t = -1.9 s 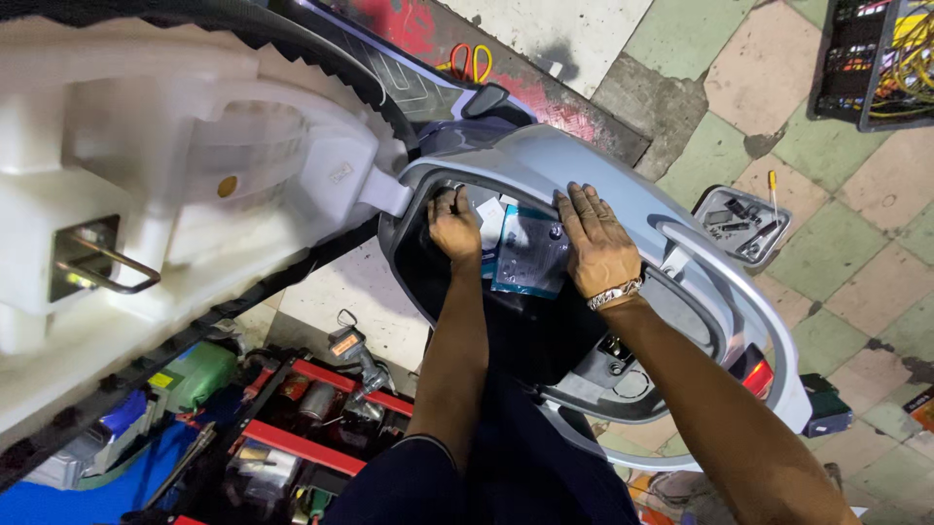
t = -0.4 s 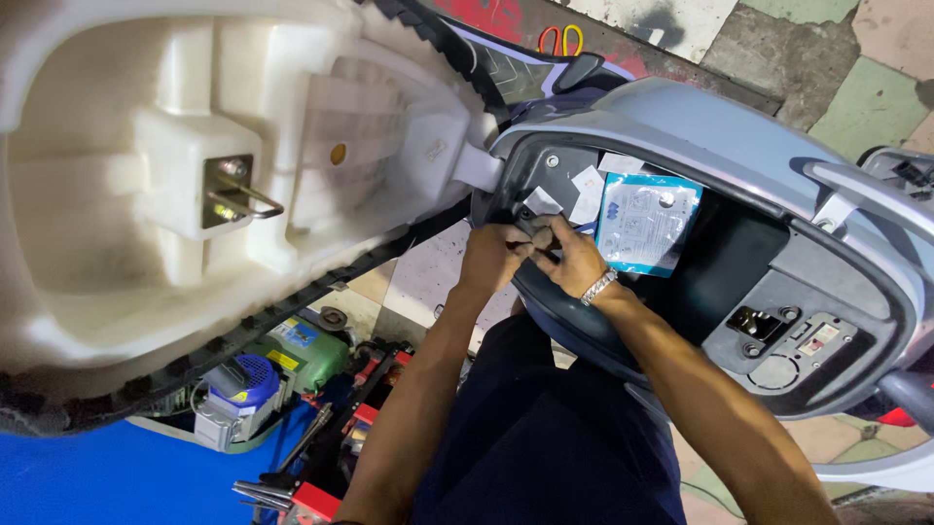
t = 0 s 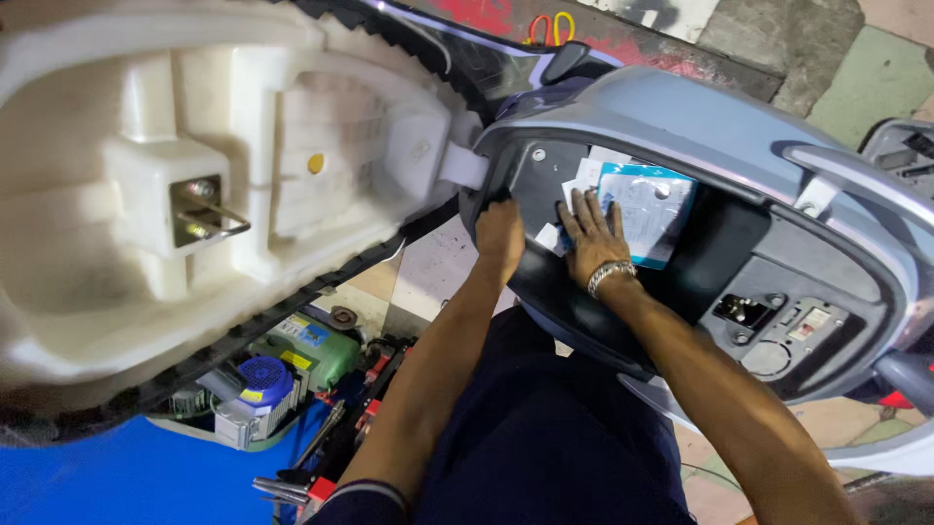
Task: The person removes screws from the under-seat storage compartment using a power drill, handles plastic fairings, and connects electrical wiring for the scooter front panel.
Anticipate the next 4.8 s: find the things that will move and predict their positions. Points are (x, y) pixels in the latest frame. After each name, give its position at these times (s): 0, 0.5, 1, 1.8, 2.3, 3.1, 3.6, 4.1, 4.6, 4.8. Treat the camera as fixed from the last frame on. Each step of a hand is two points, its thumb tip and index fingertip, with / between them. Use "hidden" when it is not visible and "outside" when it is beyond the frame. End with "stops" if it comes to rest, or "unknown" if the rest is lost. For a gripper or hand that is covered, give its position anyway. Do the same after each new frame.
orange and black cordless drill: hidden hidden hidden hidden hidden (716, 365) (724, 409) outside (635, 449) (578, 352)
left hand: (510, 215)/(509, 215) (514, 220)/(512, 214) (518, 211)/(507, 212) (508, 214)/(499, 207) (566, 247)/(563, 238) (768, 467)/(761, 459) (769, 483)/(758, 472) outside (538, 340)/(554, 341) (474, 301)/(513, 307)
right hand: (572, 256)/(560, 206) (567, 286)/(577, 254) (570, 291)/(580, 257) (569, 295)/(579, 259) (666, 382)/(685, 355) (696, 370)/(697, 384) (722, 425)/(722, 417) outside (616, 474)/(647, 411) (556, 369)/(564, 296)

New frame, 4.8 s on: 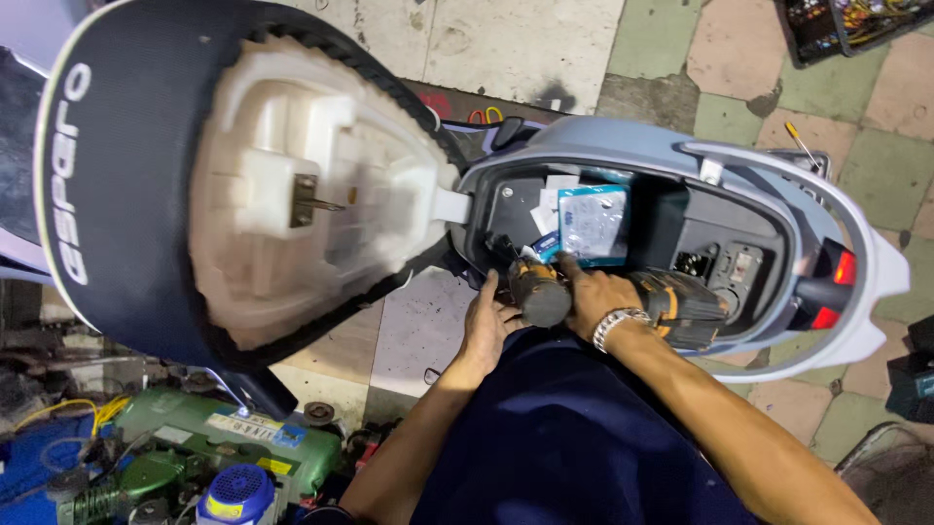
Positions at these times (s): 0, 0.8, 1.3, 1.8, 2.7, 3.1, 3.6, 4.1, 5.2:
orange and black cordless drill: (584, 298) (562, 279) (554, 281) (555, 265) (563, 259) (561, 262) (558, 239) (554, 221) (569, 210)
left hand: (492, 276)/(522, 282) (485, 253)/(510, 261) (479, 260)/(502, 262) (493, 245)/(506, 252) (497, 235)/(503, 241) (497, 236)/(508, 240) (513, 196)/(508, 199) (517, 168)/(508, 184) (508, 165)/(512, 183)
right hand: (570, 316)/(562, 258) (541, 295)/(554, 274) (542, 282)/(549, 271) (536, 276)/(538, 260) (530, 279)/(537, 255) (530, 282)/(539, 256) (530, 257)/(552, 238) (525, 244)/(547, 222) (527, 223)/(550, 198)

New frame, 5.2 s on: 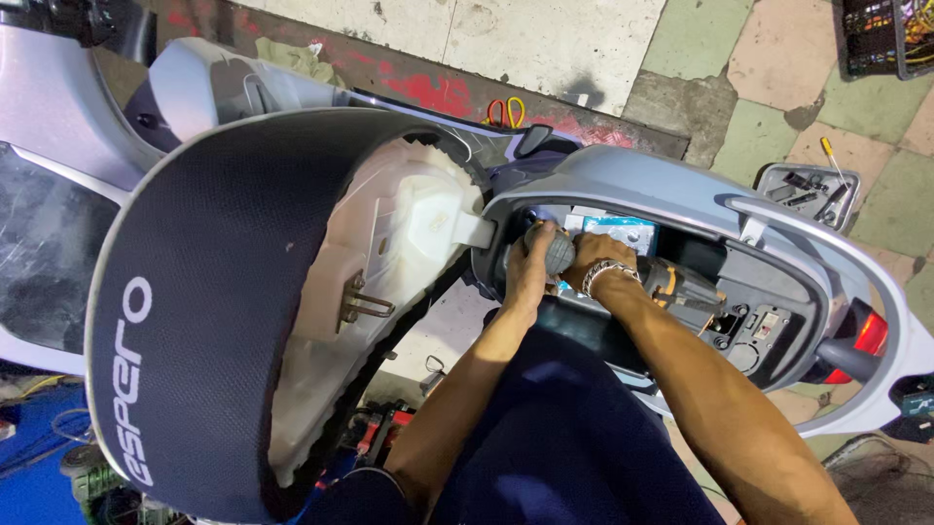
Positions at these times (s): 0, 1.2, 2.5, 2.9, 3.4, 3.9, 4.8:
orange and black cordless drill: (606, 268) (807, 482) (902, 474) (904, 466) (904, 460) (929, 459) outside
left hand: (547, 223)/(546, 229) outside/(788, 433) outside/(783, 417) outside/(781, 418) outside/(784, 417) outside/(799, 406) outside/(855, 387)
right hand: (559, 276)/(584, 247) (774, 510)/(779, 480) (882, 484)/(864, 450) (882, 467)/(863, 434) (889, 456)/(871, 430) (909, 450)/(872, 414) (900, 492)/(882, 418)

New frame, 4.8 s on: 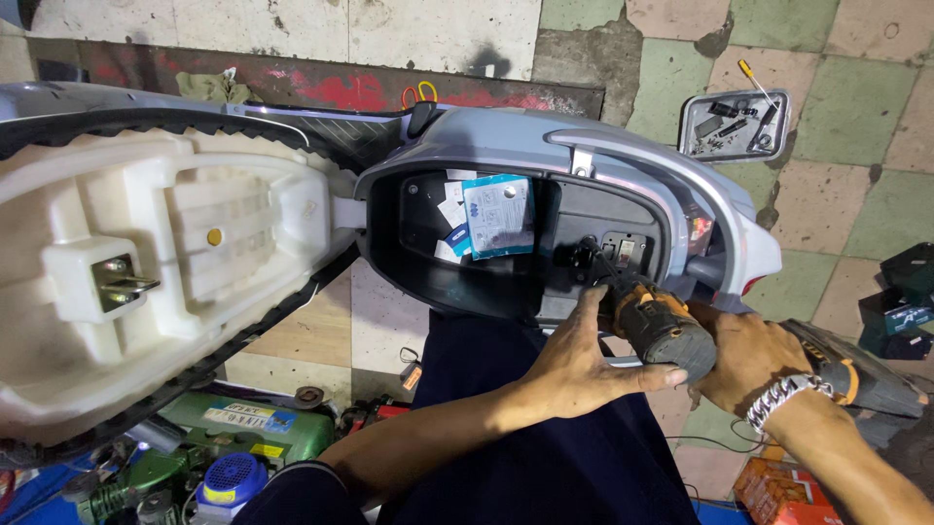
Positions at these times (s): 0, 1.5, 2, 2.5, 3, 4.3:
orange and black cordless drill: (708, 343) (672, 353) (528, 424) (605, 471) (689, 464) (795, 420)
black scooter seat with white underside: (146, 277) (146, 277) (79, 253) (448, 296) (520, 295) (539, 262)
left hand: (669, 390)/(621, 288) (626, 413)/(592, 299) (236, 341)/(173, 352) (463, 395)/(414, 401) (574, 394)/(564, 357) (767, 369)/(747, 368)
right hand: (698, 386)/(689, 318) (685, 348)/(672, 297) (546, 426)/(533, 391) (617, 453)/(593, 407) (699, 454)/(684, 419) (756, 412)/(756, 400)

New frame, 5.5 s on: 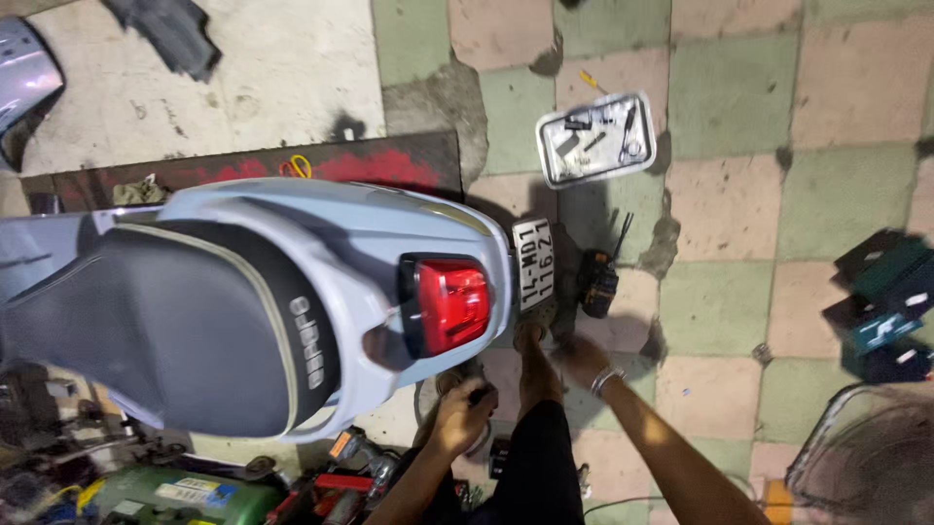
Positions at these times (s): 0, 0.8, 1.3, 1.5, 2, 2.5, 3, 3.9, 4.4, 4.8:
light blue front fairing panel: (23, 76) (23, 76) (23, 76) (23, 76) (23, 76) (23, 76) (23, 76) outside (3, 85) outside
left hand: (492, 397)/(492, 398) outside outside outside outside outside outside outside outside outside
right hand: (548, 353)/(555, 340) outside outside outside outside outside outside outside outside outside

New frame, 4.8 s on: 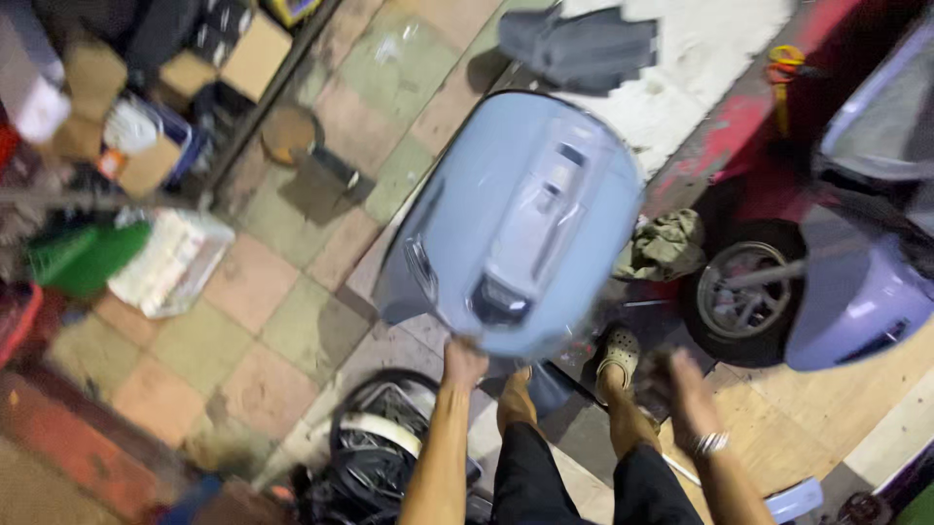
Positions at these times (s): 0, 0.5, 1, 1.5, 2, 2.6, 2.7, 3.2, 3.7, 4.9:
light blue front fairing panel: (514, 226) (793, 482) outside outside outside outside stops
left hand: (467, 327)/(466, 329) (642, 336)/(686, 367) (881, 406)/(877, 425) (894, 341)/(883, 355) (904, 304)/(874, 309) outside outside outside outside outside
right hand: (679, 351)/(651, 354) outside outside outside outside outside outside outside outside outside

